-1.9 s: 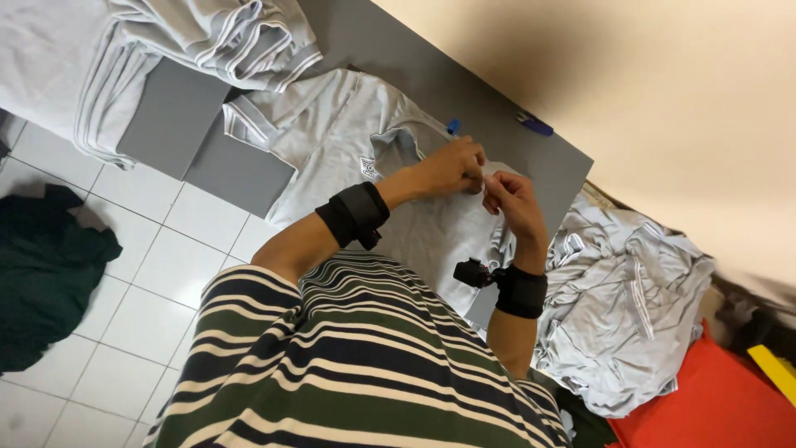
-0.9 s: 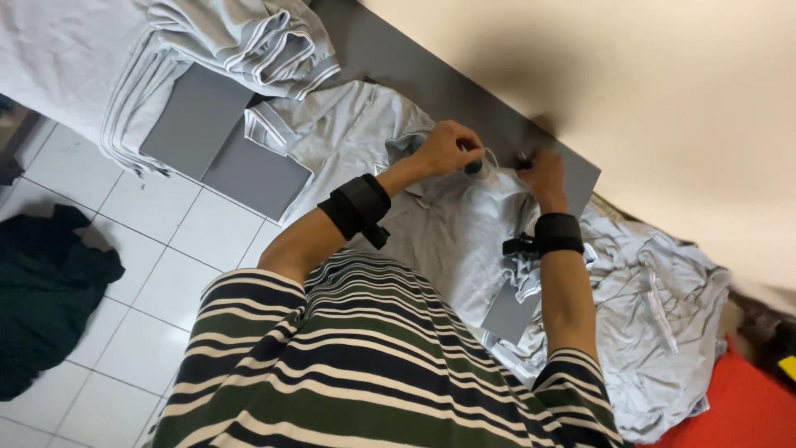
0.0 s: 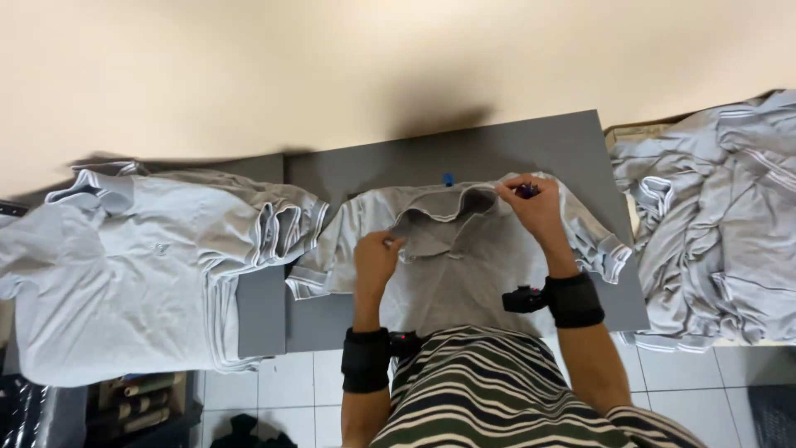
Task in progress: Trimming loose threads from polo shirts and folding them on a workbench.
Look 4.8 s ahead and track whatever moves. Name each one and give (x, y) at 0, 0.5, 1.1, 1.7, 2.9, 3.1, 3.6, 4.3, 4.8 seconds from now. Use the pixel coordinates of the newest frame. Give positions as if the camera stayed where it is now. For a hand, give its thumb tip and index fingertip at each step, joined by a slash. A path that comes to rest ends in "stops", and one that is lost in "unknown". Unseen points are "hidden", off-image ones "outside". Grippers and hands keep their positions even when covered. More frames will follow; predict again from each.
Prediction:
dark blue thread snips: (526, 190) (509, 204) (493, 222) (478, 214) (477, 209) (477, 208) (478, 211) (597, 256) (540, 238)
left hand: (405, 239)/(396, 234) (481, 221)/(480, 202) (454, 210)/(449, 211) (452, 214)/(447, 216) (467, 217)/(464, 221) (467, 216)/(464, 220) (464, 217)/(462, 220) (333, 418)/(313, 391) (401, 303)/(369, 243)
right hand: (497, 189)/(501, 190) (487, 205)/(492, 201) (487, 234)/(485, 205) (476, 226)/(482, 219) (469, 218)/(481, 212) (469, 219)/(481, 212) (471, 219)/(480, 209) (575, 252)/(586, 250) (511, 243)/(526, 216)

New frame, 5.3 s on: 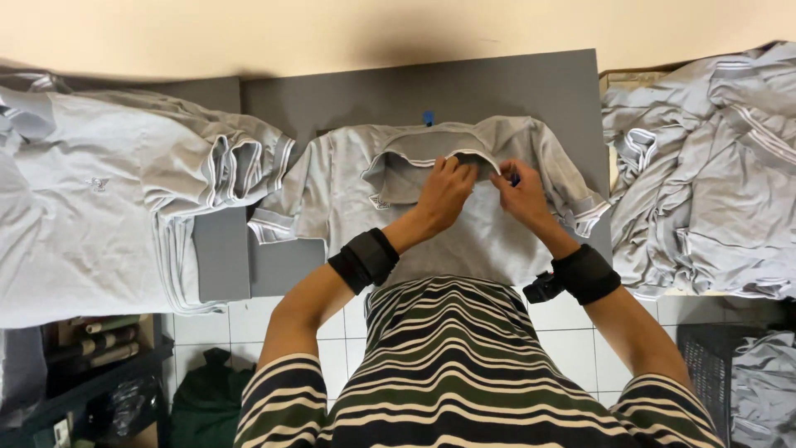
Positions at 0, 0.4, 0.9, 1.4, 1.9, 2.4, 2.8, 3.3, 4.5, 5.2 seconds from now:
light gray polo shirt: (445, 218) (449, 212) (445, 217) (436, 206) (441, 215) (441, 223) (442, 218) (440, 213) (436, 212) (429, 216)
dark blue thread snips: (514, 178) (512, 187) (508, 191) (501, 210) (488, 206) (478, 205) (497, 202) (501, 191) (484, 207) (481, 202)
left hand: (466, 191)/(471, 170) (464, 188)/(462, 188) (466, 193)/(465, 180) (469, 230)/(482, 205) (450, 214)/(437, 211) (463, 194)/(465, 205) (462, 198)/(458, 207) (465, 189)/(463, 187) stops
right hand: (492, 173)/(494, 174) (486, 175)/(490, 178) (488, 193)/(488, 194) (478, 202)/(478, 207) (477, 203)/(485, 199) (462, 207)/(472, 200) (477, 205)/(478, 207) (483, 191)/(480, 198) (481, 214)/(492, 202) (478, 210)/(491, 203)

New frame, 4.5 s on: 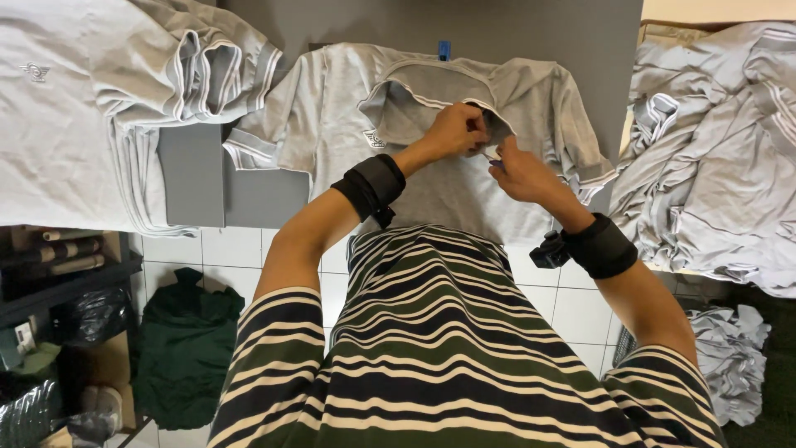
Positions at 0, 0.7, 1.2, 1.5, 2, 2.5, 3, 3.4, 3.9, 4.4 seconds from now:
dark blue thread snips: (495, 162) (493, 156) (491, 155) (500, 159) (494, 156) (493, 154) (548, 159) (532, 125) (530, 89) (509, 121)
left hand: (486, 137)/(478, 135) (484, 141)/(479, 137) (489, 146)/(483, 141) (486, 138)/(482, 135) (485, 139)/(480, 133) (490, 139)/(483, 136) (293, 342)/(287, 314) (310, 233)/(302, 231) (479, 126)/(472, 120) (478, 99)/(480, 117)
right hand: (490, 169)/(504, 157) (489, 164)/(503, 158) (487, 163)/(496, 155) (494, 165)/(502, 158) (489, 162)/(503, 160) (488, 158)/(499, 159) (516, 159)/(528, 163) (507, 129)/(512, 142) (507, 89)/(511, 108) (479, 123)/(486, 97)

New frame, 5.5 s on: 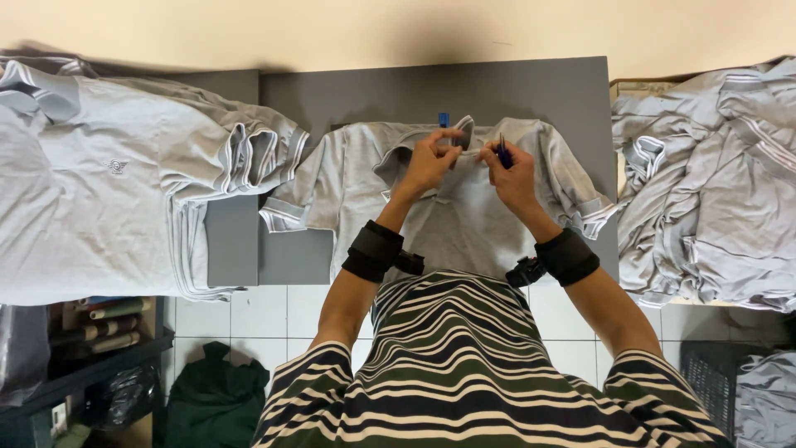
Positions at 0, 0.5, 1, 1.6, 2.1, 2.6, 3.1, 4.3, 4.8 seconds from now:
dark blue thread snips: (504, 153) (512, 168) (491, 164) (490, 170) (472, 166) (459, 166) (461, 171) (480, 179) (491, 168)
left hand: (460, 149)/(464, 141) (458, 154)/(455, 137) (462, 161)/(474, 146) (451, 164)/(464, 153) (442, 173)/(450, 166) (446, 174)/(450, 169) (435, 204)/(428, 203) (453, 172)/(453, 172) (453, 160)/(454, 152)
right hand: (482, 150)/(480, 154) (481, 169)/(496, 168) (475, 163)/(481, 157) (473, 176)/(481, 167) (471, 174)/(476, 163) (470, 169)/(473, 164) (465, 174)/(468, 167) (470, 172)/(469, 162) (473, 167)/(476, 166)

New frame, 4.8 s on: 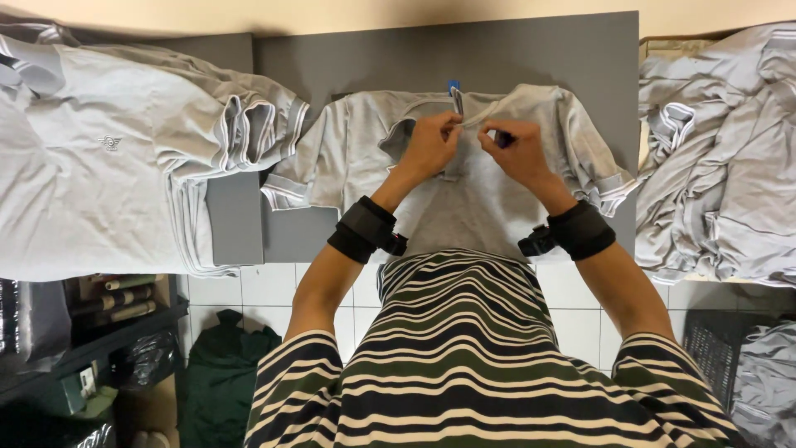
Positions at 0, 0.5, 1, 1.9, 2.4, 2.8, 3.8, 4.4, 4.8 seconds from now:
dark blue thread snips: (501, 138) (514, 166) (513, 130) (489, 178) (496, 166) (493, 159) (470, 171) (459, 169) (497, 168)
left hand: (460, 130)/(462, 120) (462, 122)/(465, 118) (472, 105)/(475, 100) (471, 147)/(466, 161) (466, 146)/(454, 158) (462, 176)/(470, 148) (446, 165)/(441, 167) (442, 164)/(435, 162) (364, 306)/(359, 293)
right hand: (482, 138)/(485, 136) (490, 165)/(491, 155) (478, 139)/(489, 124) (478, 178)/(467, 162) (474, 168)/(474, 164) (474, 164)/(473, 166) (467, 182)/(474, 167) (461, 179)/(470, 169) (486, 172)/(493, 159)

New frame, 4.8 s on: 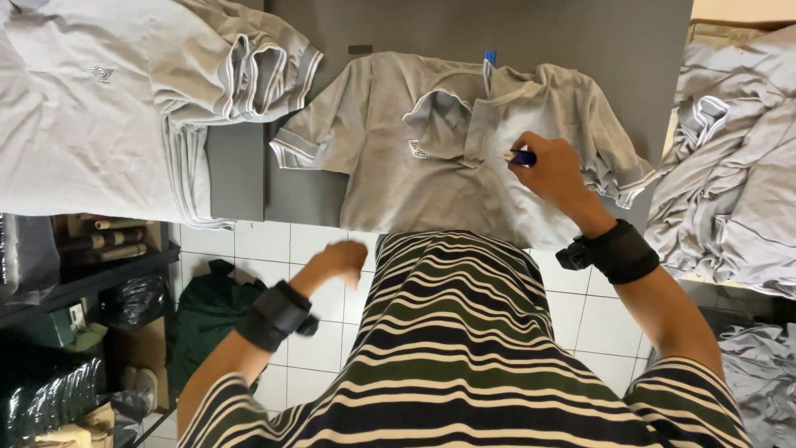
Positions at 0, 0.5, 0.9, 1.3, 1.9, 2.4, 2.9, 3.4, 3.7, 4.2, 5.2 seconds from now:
dark blue thread snips: (521, 157) (509, 145) (519, 142) (532, 146) (511, 151) (520, 137) (513, 162) (512, 163) (510, 163) stops
left hand: (365, 283)/(360, 268) (379, 209)/(366, 204) (489, 136)/(478, 135) (491, 134)/(479, 120) (480, 137)/(474, 120) (475, 164)/(479, 156) (476, 159)/(482, 152) (480, 159)/(484, 153) (479, 161)/(483, 153) (480, 159)/(486, 153) (482, 163)/(478, 154)
right hand: (508, 160)/(518, 147) (487, 152)/(500, 146) (498, 147)/(499, 147) (503, 153)/(507, 142) (484, 157)/(485, 150) (505, 140)/(500, 138) (501, 169)/(501, 153) (501, 169)/(499, 154) (499, 167)/(497, 156) (498, 165)/(500, 150) (479, 165)/(486, 141)

